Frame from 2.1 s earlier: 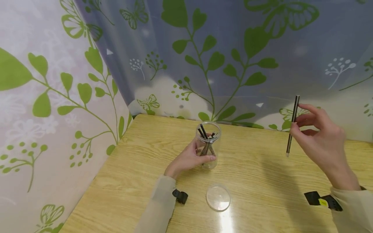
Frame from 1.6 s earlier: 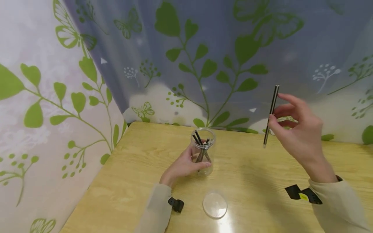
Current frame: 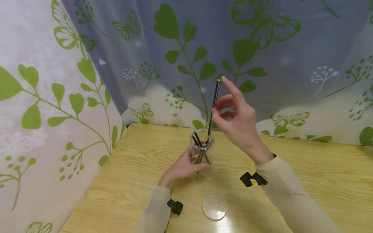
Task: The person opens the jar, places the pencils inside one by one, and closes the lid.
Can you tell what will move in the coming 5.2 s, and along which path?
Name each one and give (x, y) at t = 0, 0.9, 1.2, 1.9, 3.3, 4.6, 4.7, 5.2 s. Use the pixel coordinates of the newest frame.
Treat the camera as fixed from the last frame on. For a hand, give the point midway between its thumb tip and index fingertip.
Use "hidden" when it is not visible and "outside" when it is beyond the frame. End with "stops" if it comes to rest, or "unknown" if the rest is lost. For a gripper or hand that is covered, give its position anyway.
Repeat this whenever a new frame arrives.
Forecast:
black pencil: (213, 110) (206, 132) (205, 139) (202, 148) hidden hidden hidden hidden
right hand: (216, 98) (204, 119) (201, 123) (198, 131) (203, 131) (227, 157) (227, 159) (224, 178)

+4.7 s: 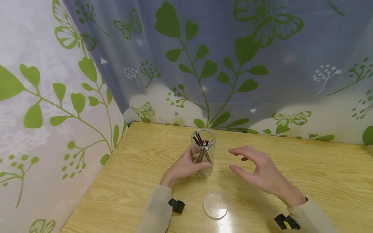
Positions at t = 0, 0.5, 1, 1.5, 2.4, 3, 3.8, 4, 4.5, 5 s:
clear round plastic lid: (215, 205) (215, 205) (215, 205) (216, 205) (220, 200) (234, 179) (234, 139) (230, 137) (212, 134) (204, 136)
right hand: (228, 158) (225, 177) (219, 196) (215, 203) (221, 200) (235, 176) (236, 143) (232, 141) (216, 138) (207, 139)

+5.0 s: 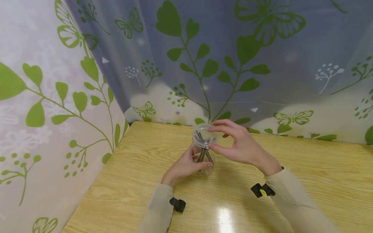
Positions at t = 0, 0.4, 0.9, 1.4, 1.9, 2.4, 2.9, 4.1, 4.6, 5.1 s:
right hand: (208, 138) (207, 138) (206, 139) (202, 141) (202, 139) (202, 139) (201, 143) (202, 143) (202, 141) (198, 143)

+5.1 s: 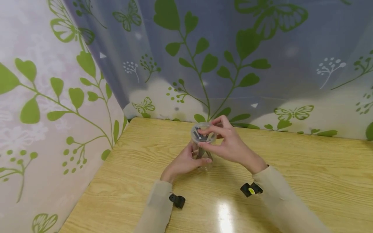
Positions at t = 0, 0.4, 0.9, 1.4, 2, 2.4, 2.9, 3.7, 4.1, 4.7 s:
right hand: (199, 138) (202, 139) (200, 139) (199, 140) (207, 143) (203, 141) (198, 139) (197, 138) (199, 138) (195, 137)

